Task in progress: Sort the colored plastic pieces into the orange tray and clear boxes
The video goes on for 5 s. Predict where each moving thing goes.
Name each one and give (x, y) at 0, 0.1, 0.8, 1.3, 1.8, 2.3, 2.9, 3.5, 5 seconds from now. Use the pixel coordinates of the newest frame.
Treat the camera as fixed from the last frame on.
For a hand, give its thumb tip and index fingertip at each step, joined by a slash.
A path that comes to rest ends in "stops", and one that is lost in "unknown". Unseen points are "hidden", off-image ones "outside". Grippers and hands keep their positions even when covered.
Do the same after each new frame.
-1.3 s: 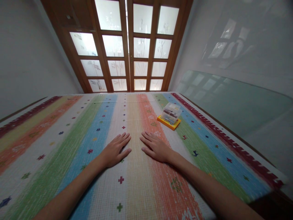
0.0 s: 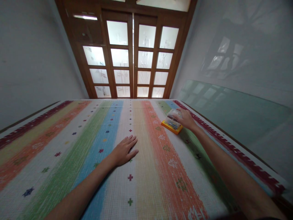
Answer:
small clear plastic box: (176, 112) (176, 112) (139, 146) (135, 146) (135, 145) (134, 145) (141, 146) (134, 141) (104, 129)
yellow plastic pieces: hidden hidden hidden hidden hidden hidden (142, 145) (134, 143) (101, 133)
left hand: (138, 151)/(138, 140) (138, 151)/(138, 140) (137, 153)/(138, 135) (139, 149)/(139, 143) (138, 148)/(136, 141) (138, 149)/(136, 141) (138, 150)/(136, 136) (130, 146)/(131, 132) (97, 135)/(103, 127)
right hand: (173, 114)/(174, 111) (173, 114)/(174, 110) (141, 151)/(138, 141) (142, 149)/(137, 146) (140, 148)/(137, 144) (140, 148)/(137, 144) (145, 139)/(143, 141) (148, 136)/(144, 134) (145, 142)/(143, 145)

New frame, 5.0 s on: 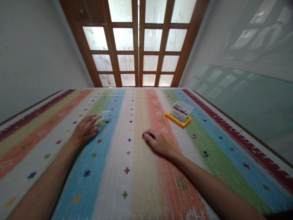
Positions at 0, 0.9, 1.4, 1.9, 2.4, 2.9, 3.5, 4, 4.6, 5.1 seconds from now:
small clear plastic box: (102, 120) (102, 120) (84, 119) (84, 121) (83, 125) (79, 128) (73, 133) stops
medium clear plastic box: (183, 108) (183, 108) (183, 108) (183, 108) (183, 108) (183, 108) (183, 108) (159, 117) (142, 135) (143, 139)
dark brown plastic pieces: (181, 109) (181, 109) (181, 109) (181, 109) (181, 109) (181, 109) (181, 109) (159, 117) (143, 135) (143, 139)
left hand: (96, 125)/(102, 118) (95, 124)/(101, 118) (87, 123)/(79, 117) (88, 124)/(83, 124) (86, 128)/(83, 132) (86, 127)/(80, 128) (106, 123)/(103, 119) (107, 125)/(101, 116) (105, 125)/(102, 118) (119, 133)/(118, 120)

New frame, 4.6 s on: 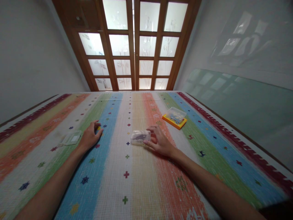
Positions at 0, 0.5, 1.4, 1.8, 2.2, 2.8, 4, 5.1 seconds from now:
medium clear plastic box: (141, 137) (141, 142) (134, 145) (133, 145) (139, 146) (139, 149) (124, 133) (93, 120)
dark brown plastic pieces: (141, 137) (141, 142) (134, 145) (133, 146) (138, 146) (138, 148) (123, 133) (91, 123)
left hand: (103, 129)/(100, 122) (118, 137)/(117, 123) (138, 152)/(136, 139) (137, 153)/(137, 139) (137, 154)/(134, 133) (134, 155)/(137, 135) (120, 137)/(120, 120) (90, 125)/(91, 113)
right hand: (145, 142)/(146, 132) (148, 148)/(143, 137) (139, 152)/(135, 141) (139, 150)/(136, 142) (144, 140)/(140, 140) (152, 126)/(146, 133) (147, 131)/(143, 133) (144, 139)/(143, 142)

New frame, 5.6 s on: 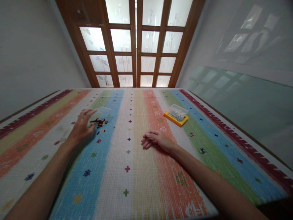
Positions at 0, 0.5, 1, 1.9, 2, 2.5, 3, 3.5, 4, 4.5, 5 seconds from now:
medium clear plastic box: (99, 117) (101, 117) (100, 116) (98, 115) (91, 114) (90, 118) (89, 118) (87, 120) (86, 119) stops
left hand: (93, 122)/(96, 111) (93, 124)/(99, 113) (91, 122)/(96, 112) (91, 122)/(94, 111) (90, 119)/(88, 107) (91, 120)/(85, 118) (89, 124)/(85, 123) (88, 124)/(85, 125) (85, 124)/(86, 123) unknown

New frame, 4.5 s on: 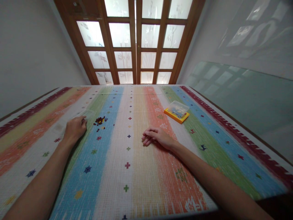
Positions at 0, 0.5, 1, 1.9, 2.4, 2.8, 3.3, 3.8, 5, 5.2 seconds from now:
right hand: (144, 133)/(145, 137) (144, 133)/(144, 137) (144, 133)/(144, 138) (144, 134)/(144, 137) (143, 134)/(144, 138) (143, 134)/(144, 138) (143, 134)/(144, 138) (143, 134)/(144, 138) (177, 111)/(184, 104) (177, 110)/(183, 105)

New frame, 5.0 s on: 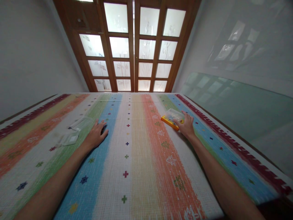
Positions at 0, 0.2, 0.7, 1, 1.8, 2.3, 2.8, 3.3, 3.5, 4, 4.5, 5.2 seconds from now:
large clear plastic box: (175, 117) (175, 116) (152, 126) (138, 147) (134, 146) (141, 147) (135, 141) (96, 115) (93, 117) (99, 120) (102, 122) (103, 126)
cream plastic pieces: hidden hidden hidden (140, 149) (142, 149) (143, 149) (137, 147) (100, 122) (94, 124) (95, 128) (94, 129) (96, 132)
left hand: (107, 130)/(108, 125) (107, 131)/(108, 125) (116, 134)/(117, 123) (138, 156)/(137, 138) (139, 149)/(137, 138) (137, 151)/(135, 132) (130, 146)/(132, 128) (95, 124)/(90, 109) (91, 125)/(89, 111) (91, 128)/(96, 115) (92, 130)/(100, 116) (90, 130)/(100, 120)
right hand: (174, 119)/(180, 112) (174, 118)/(179, 112) (154, 131)/(155, 122) (144, 155)/(140, 143) (140, 149)/(137, 143) (147, 134)/(144, 138) (152, 127)/(147, 128) (150, 129)/(145, 139) stops

